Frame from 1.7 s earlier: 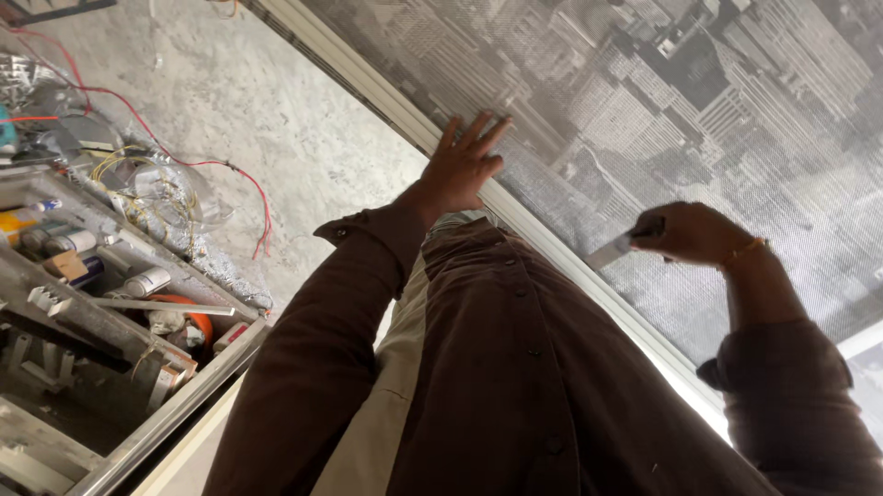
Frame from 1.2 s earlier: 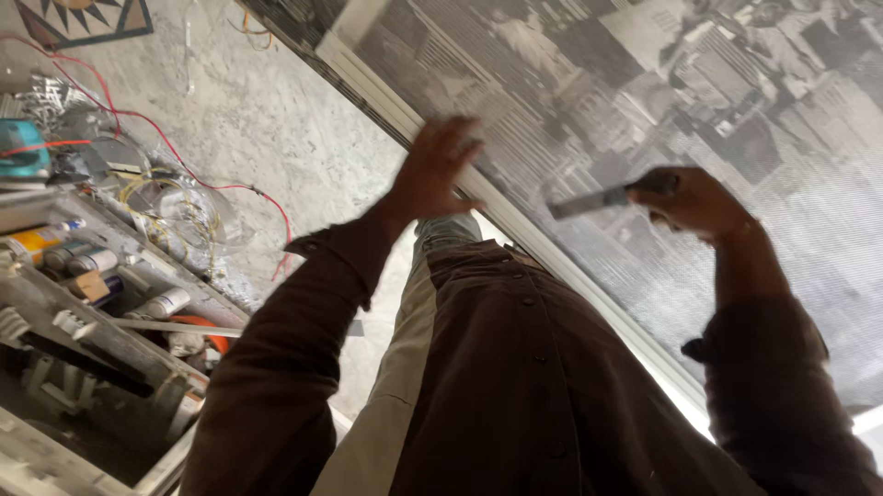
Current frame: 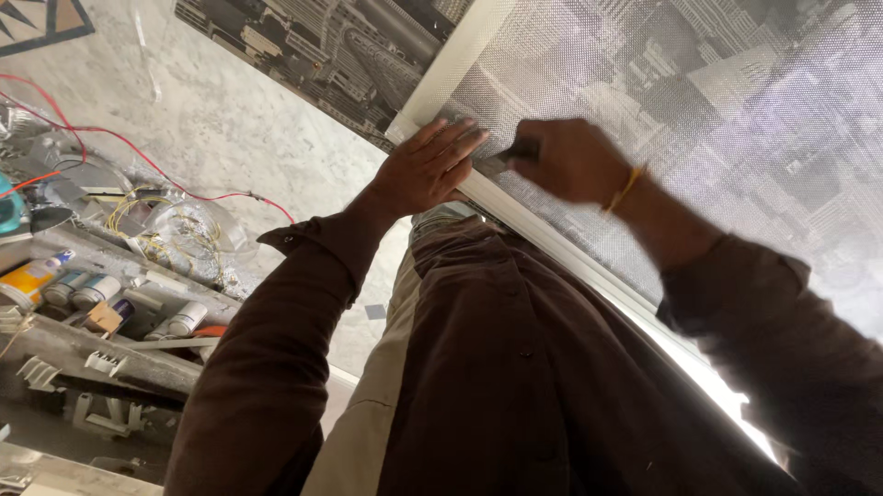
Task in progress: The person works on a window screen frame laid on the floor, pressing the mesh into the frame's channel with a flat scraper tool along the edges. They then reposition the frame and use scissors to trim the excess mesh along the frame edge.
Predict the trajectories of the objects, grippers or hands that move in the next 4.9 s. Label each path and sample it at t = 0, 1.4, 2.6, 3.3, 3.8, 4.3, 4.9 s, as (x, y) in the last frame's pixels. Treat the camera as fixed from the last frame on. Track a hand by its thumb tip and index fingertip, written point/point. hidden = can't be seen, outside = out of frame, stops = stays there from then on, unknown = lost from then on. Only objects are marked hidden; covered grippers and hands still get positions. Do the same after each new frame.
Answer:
metal try square (flat blade with dark handle): (508, 153) (551, 180) (590, 200) (557, 193) (637, 245) (743, 346) (798, 414)
left hand: (473, 187)/(461, 162) (510, 198)/(491, 189) (516, 219)/(507, 199) (513, 217)/(504, 193) (520, 235)/(518, 207) (532, 253)/(536, 224) (534, 256)/(554, 227)
right hand: (509, 161)/(526, 156) (556, 190)/(565, 185) (597, 203)/(595, 202) (559, 200)/(566, 195) (647, 249)/(648, 244) (749, 353)/(748, 340) (808, 422)/(801, 415)

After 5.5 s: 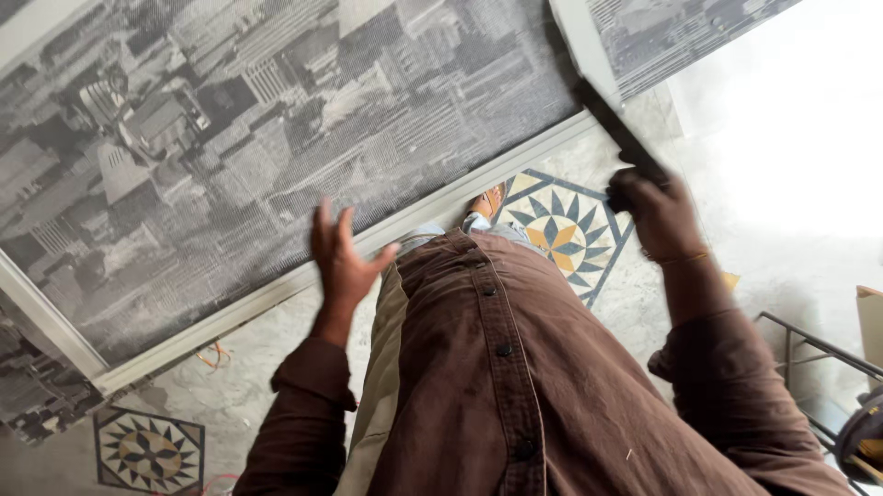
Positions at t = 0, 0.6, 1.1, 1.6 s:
metal try square (flat blade with dark handle): (624, 139) (474, 105) (485, 92) (490, 57)
left hand: (396, 248)/(353, 206) (481, 128)/(497, 116) (466, 99)/(481, 111) (469, 60)/(481, 74)
right hand: (630, 179)/(620, 159) (488, 188)/(481, 128) outside outside

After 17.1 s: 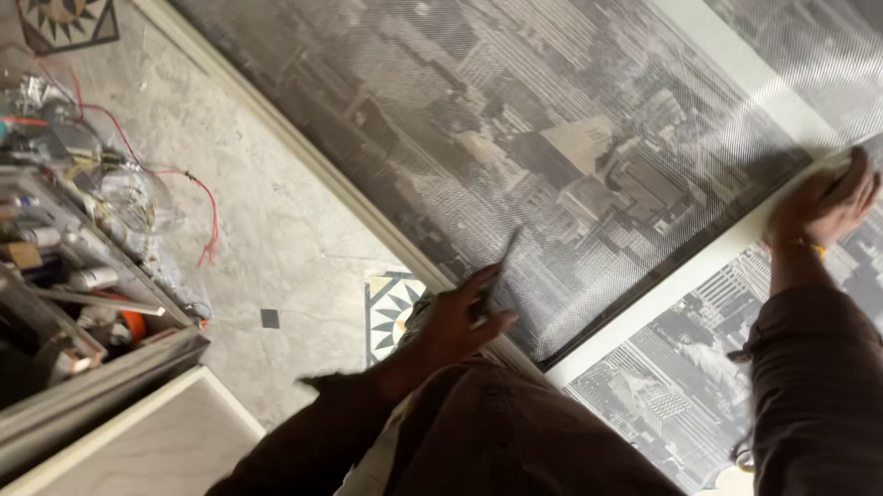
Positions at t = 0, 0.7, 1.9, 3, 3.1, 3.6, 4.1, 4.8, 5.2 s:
metal try square (flat blade with dark handle): (498, 270) (396, 286) (359, 285) outside outside outside outside outside outside
left hand: (510, 318)/(498, 265) (390, 344)/(399, 286) (323, 289)/(301, 253) outside outside outside stops

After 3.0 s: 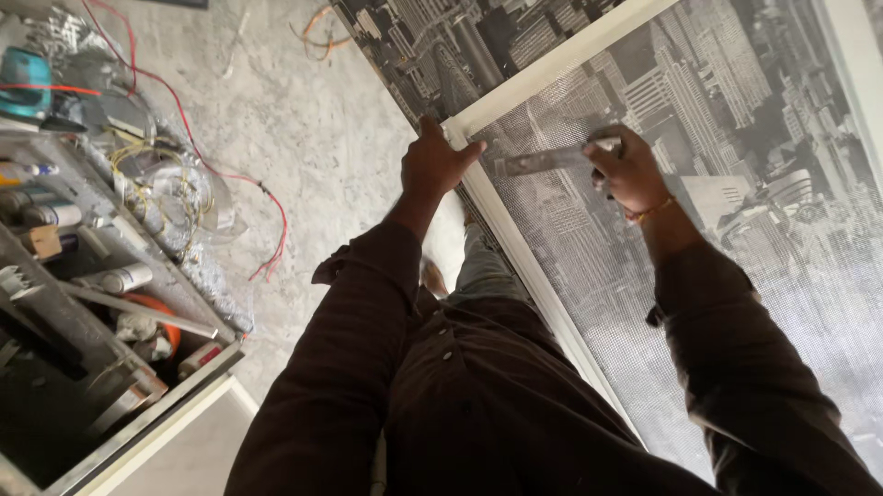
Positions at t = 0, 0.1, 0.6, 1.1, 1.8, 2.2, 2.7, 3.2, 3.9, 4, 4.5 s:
metal try square (flat blade with dark handle): (559, 160) (548, 151) (534, 148) (529, 147) (537, 156) (535, 144) (534, 141) (534, 161) (533, 188) (538, 194) (641, 346)
left hand: (483, 148)/(431, 122) (481, 152)/(422, 121) (480, 162)/(426, 125) (482, 161)/(431, 130) (480, 160)/(429, 128) (481, 161)/(431, 128) (479, 161)/(429, 128) (476, 161)/(430, 130) (473, 161)/(425, 123) (472, 160)/(427, 126) (449, 198)/(419, 161)
right hand: (588, 149)/(592, 145) (578, 137)/(584, 133) (554, 131)/(558, 127) (537, 136)/(545, 130) (557, 142)/(559, 135) (557, 130)/(561, 122) (552, 125)/(557, 120) (556, 154)/(562, 146) (553, 185)/(559, 174) (557, 198)/(561, 187) (664, 353)/(662, 351)

